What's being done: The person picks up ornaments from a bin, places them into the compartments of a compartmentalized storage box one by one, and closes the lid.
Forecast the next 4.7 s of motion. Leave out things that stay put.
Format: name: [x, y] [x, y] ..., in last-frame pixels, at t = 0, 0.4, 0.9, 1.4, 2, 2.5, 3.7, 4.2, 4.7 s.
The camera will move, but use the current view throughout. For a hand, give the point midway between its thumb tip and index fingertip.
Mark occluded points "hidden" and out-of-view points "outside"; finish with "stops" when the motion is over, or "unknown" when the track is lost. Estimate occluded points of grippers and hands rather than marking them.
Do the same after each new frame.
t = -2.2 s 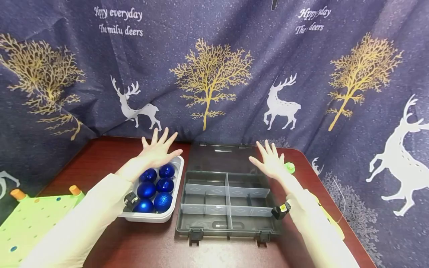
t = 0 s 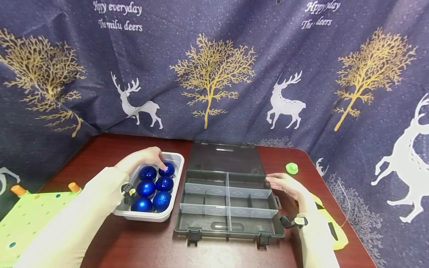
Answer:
shiny blue ball ornament: [167, 170] [167, 169] [168, 169] [167, 168] [162, 160] [177, 148] [246, 162] [248, 174] [249, 179]
left hand: [163, 166] [162, 168] [164, 169] [164, 167] [160, 159] [175, 147] [244, 162] [248, 174] [249, 179]

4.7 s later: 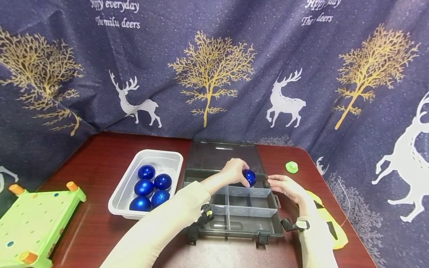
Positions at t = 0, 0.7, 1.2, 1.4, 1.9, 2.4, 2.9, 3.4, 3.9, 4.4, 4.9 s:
shiny blue ball ornament: [146, 173] [146, 173] [146, 173] [146, 173] [146, 173] [146, 173] [144, 172] [145, 172] [149, 166] [154, 161] [176, 152]
left hand: [249, 178] [248, 181] [248, 181] [245, 176] [195, 155] [161, 158] [151, 169] [148, 172] unknown

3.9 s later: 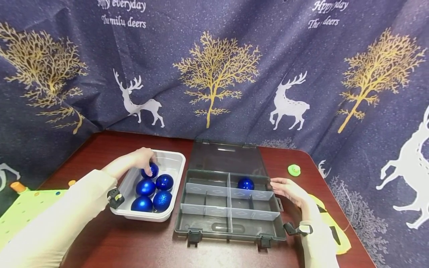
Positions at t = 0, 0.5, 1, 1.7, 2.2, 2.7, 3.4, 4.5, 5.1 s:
shiny blue ball ornament: [152, 167] [157, 161] [180, 153] [206, 167] [210, 175] [209, 176] [208, 178] [209, 178] [212, 179]

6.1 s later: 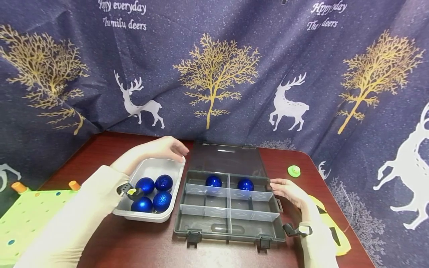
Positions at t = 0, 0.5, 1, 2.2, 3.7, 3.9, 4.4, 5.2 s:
shiny blue ball ornament: [164, 183] [164, 183] [165, 183] [165, 178] [237, 169] [250, 174] [262, 185] [267, 199]
left hand: [185, 159] [168, 170] [165, 178] [163, 178] [235, 168] [249, 174] [263, 186] [267, 198]

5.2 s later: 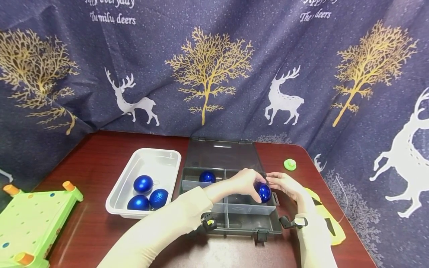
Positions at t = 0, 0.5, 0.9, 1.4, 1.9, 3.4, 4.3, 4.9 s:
matte blue ball ornament: [143, 185] [143, 185] [143, 185] [143, 185] [143, 185] [143, 185] [142, 184] [148, 172]
left hand: [263, 193] [263, 196] [264, 196] [264, 197] [254, 191] [148, 179] [145, 184] [151, 172]

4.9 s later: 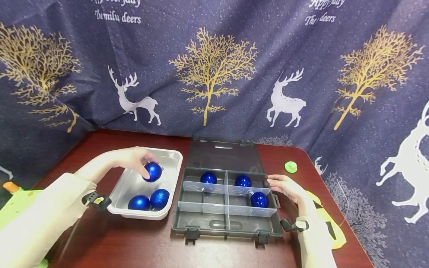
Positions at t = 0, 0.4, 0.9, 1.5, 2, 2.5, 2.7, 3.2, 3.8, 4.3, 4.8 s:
matte blue ball ornament: [151, 172] [168, 162] [203, 166] [233, 182] [238, 191] [239, 193] [239, 195] [239, 195] [239, 196] [239, 199] [238, 200]
left hand: [153, 172] [169, 162] [204, 166] [234, 182] [241, 192] [241, 194] [241, 196] [241, 197] [241, 198] [241, 197] [214, 180]

